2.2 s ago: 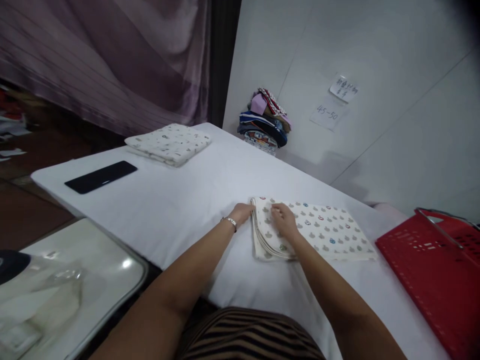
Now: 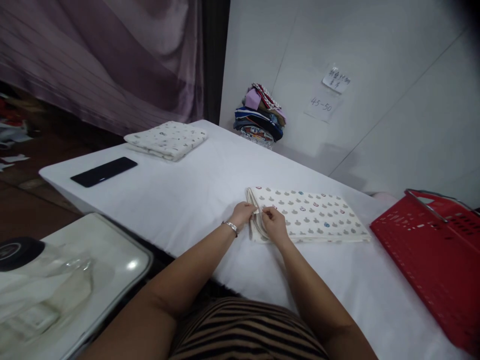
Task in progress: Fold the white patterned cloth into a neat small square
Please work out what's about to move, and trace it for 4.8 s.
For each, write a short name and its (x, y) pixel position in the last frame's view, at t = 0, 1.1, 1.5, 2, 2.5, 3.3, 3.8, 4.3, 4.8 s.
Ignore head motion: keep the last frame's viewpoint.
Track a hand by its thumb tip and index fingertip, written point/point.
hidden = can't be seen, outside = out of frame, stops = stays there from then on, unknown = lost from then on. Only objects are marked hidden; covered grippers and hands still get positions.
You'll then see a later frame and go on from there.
right hand: (265, 214)/(261, 213) (266, 213)/(265, 216) (266, 213)/(265, 215) (264, 215)/(261, 215) (254, 220)/(257, 217) (257, 218)/(255, 214) (292, 216)/(291, 215) (266, 201)/(265, 192) (257, 201)/(257, 205)

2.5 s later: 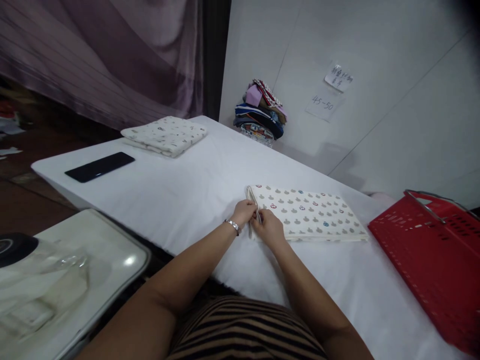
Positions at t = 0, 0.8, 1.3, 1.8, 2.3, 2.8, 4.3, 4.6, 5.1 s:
left hand: (257, 209)/(257, 208) (257, 206)/(256, 211) (255, 211)/(255, 213) (254, 212)/(254, 212) (257, 208)/(257, 211) (254, 205)/(255, 205) (252, 193)/(252, 198) (254, 200)/(252, 202) (255, 203)/(254, 204)
right hand: (253, 218)/(256, 216) (257, 217)/(255, 212) (292, 214)/(290, 214) (266, 200)/(265, 190) (256, 199)/(257, 204) (257, 204)/(256, 205) stops

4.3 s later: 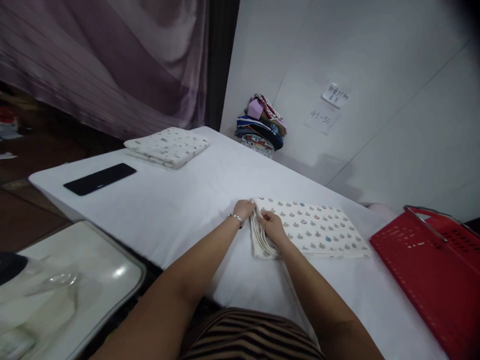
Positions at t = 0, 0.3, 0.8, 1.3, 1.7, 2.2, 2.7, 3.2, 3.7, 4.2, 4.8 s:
left hand: (254, 206)/(254, 210) (256, 213)/(255, 215) (258, 216)/(257, 217) (258, 219)/(258, 217) (258, 219)/(257, 216) (258, 216)/(256, 215) (260, 218)/(256, 219) (259, 231)/(256, 234) (257, 231)/(256, 234) (259, 232)/(261, 237) (260, 234)/(263, 233)

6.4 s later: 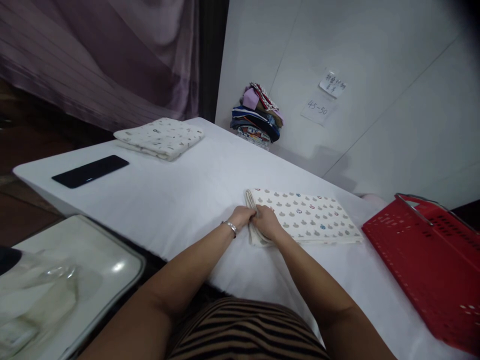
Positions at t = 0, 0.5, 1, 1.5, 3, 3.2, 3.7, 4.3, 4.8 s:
left hand: (255, 214)/(255, 218) (250, 213)/(251, 216) (248, 200)/(250, 205) (242, 192)/(244, 192) (244, 193)/(244, 196) (243, 192)/(245, 193) (245, 192)/(247, 194) (244, 193)/(245, 195) (242, 193)/(246, 189)

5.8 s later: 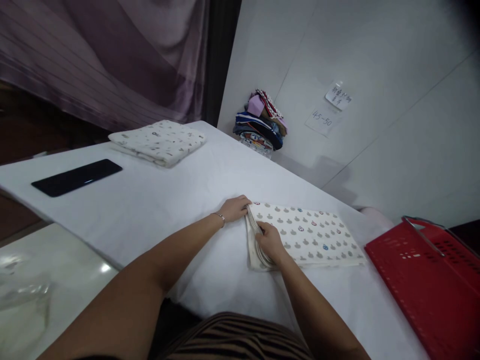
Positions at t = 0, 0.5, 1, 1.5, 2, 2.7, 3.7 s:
left hand: (246, 210)/(252, 205) (246, 207)/(251, 206) (247, 207)/(252, 206) (247, 205)/(251, 205) (246, 206)/(250, 205) (245, 205)/(248, 203) (267, 227)/(267, 222)
right hand: (259, 235)/(252, 224) (257, 236)/(252, 226) (257, 236)/(252, 230) (257, 235)/(252, 235) (254, 235)/(251, 231) (249, 250)/(252, 228) (246, 267)/(249, 245)

